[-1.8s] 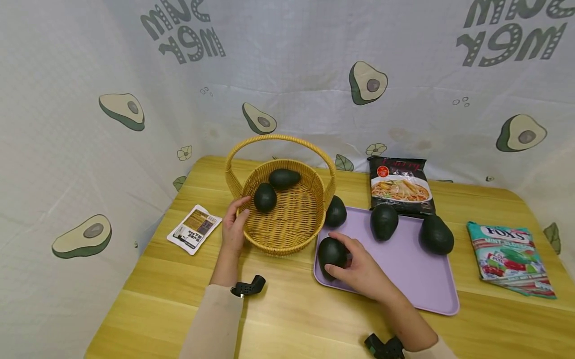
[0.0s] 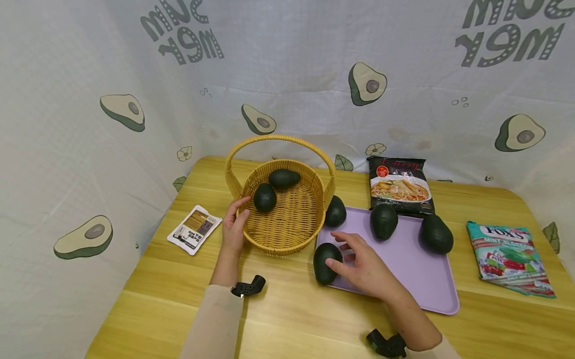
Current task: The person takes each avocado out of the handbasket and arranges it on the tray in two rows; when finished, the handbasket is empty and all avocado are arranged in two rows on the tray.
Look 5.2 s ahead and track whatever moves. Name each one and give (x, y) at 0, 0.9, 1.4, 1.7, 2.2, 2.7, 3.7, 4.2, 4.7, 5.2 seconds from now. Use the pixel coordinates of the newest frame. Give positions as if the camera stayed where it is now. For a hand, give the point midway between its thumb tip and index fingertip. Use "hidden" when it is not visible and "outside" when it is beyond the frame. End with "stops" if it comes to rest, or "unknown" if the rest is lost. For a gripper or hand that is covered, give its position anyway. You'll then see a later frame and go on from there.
dark green avocado: (264, 197) (264, 197) (264, 197) (264, 193) (264, 193) (266, 188) (275, 188) (306, 208) (343, 234) (374, 257)
right hand: (340, 249) (287, 205) (277, 192) (272, 189) (271, 190) (273, 184) (283, 183) (315, 202) (350, 229) (379, 251)

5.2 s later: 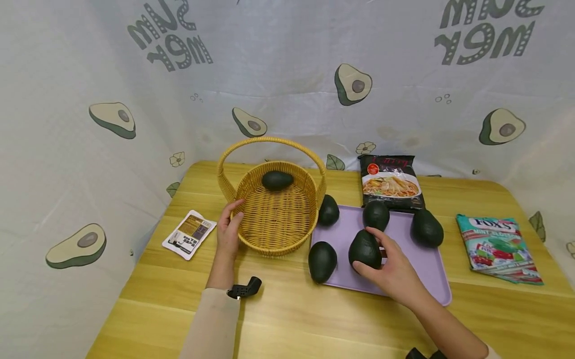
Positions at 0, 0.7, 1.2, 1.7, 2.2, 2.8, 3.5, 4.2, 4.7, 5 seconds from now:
dark green avocado: (365, 251) (382, 268) (383, 271) (384, 270) (373, 257) stops
right hand: (371, 247) (384, 263) (387, 265) (387, 263) (392, 256) (367, 234) (305, 208) (284, 173) (286, 174) (282, 178)

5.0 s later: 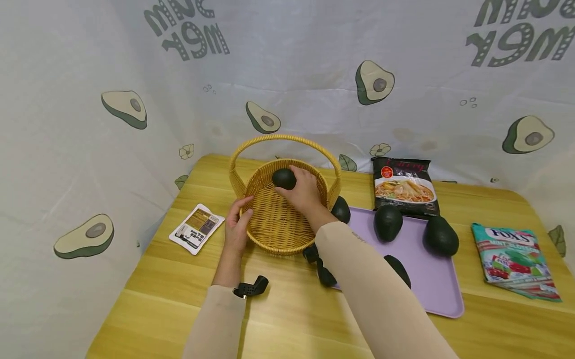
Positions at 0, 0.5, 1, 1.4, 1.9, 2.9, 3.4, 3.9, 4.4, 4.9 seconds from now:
dark green avocado: (285, 178) (283, 180) (282, 181) (280, 179) (280, 173) (275, 175) (286, 190) (332, 206) (385, 219) (433, 245)
right hand: (293, 176) (291, 179) (289, 180) (288, 177) (289, 170) (285, 174) (299, 194) (348, 208) (406, 224) (454, 249)

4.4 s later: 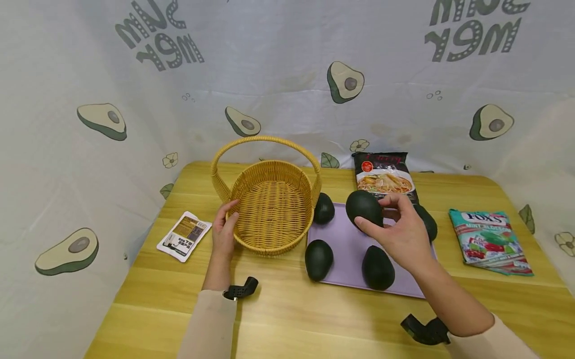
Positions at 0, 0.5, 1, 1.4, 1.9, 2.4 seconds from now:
dark green avocado: (364, 210) (412, 232) (429, 255) (437, 265) (438, 274) (436, 276)
right hand: (382, 213) (430, 233) (448, 257) (460, 265) (463, 272) (460, 273)

